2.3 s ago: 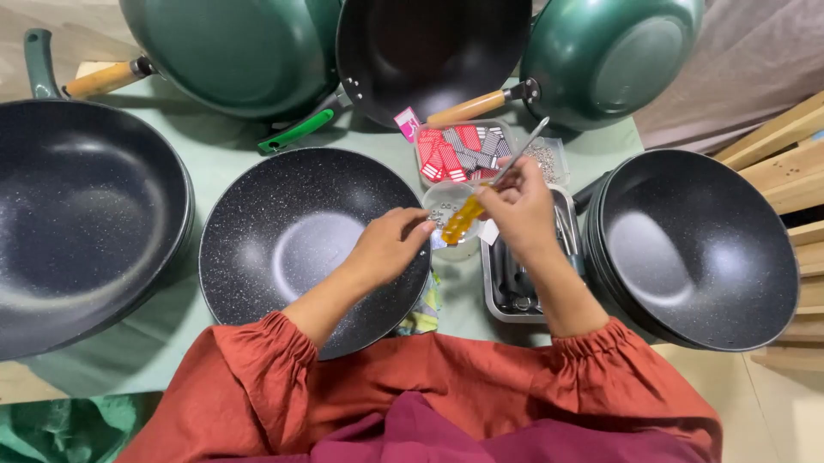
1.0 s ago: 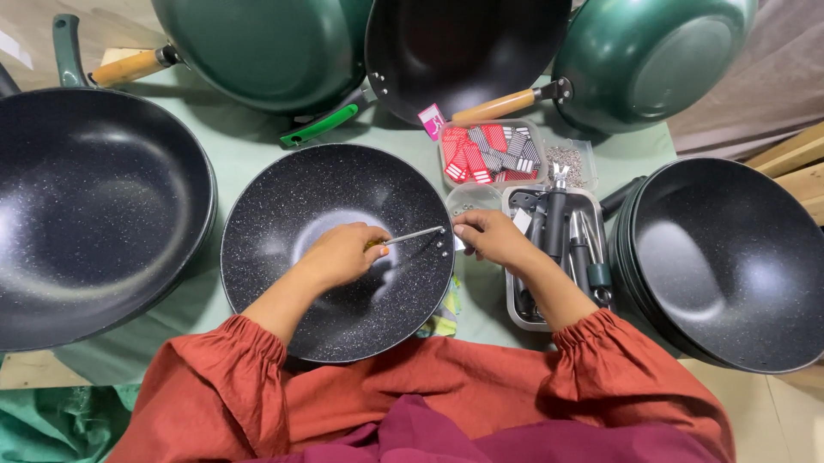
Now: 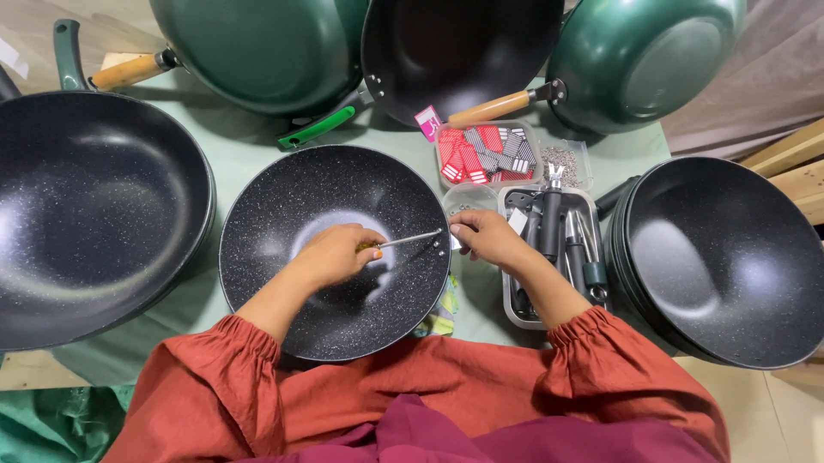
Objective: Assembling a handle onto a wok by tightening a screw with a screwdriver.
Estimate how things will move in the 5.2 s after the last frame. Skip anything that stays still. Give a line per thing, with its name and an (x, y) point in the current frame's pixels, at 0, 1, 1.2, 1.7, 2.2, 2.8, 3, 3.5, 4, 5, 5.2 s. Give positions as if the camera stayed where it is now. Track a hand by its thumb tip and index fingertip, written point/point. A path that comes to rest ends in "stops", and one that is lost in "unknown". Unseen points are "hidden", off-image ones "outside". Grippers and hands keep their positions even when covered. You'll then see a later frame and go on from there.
left hand: (378, 251)/(385, 243) (371, 248)/(366, 239) (372, 249)/(367, 235) (371, 250)/(363, 238) (370, 251)/(362, 238) (368, 249)/(364, 235) (363, 255)/(358, 239) stops

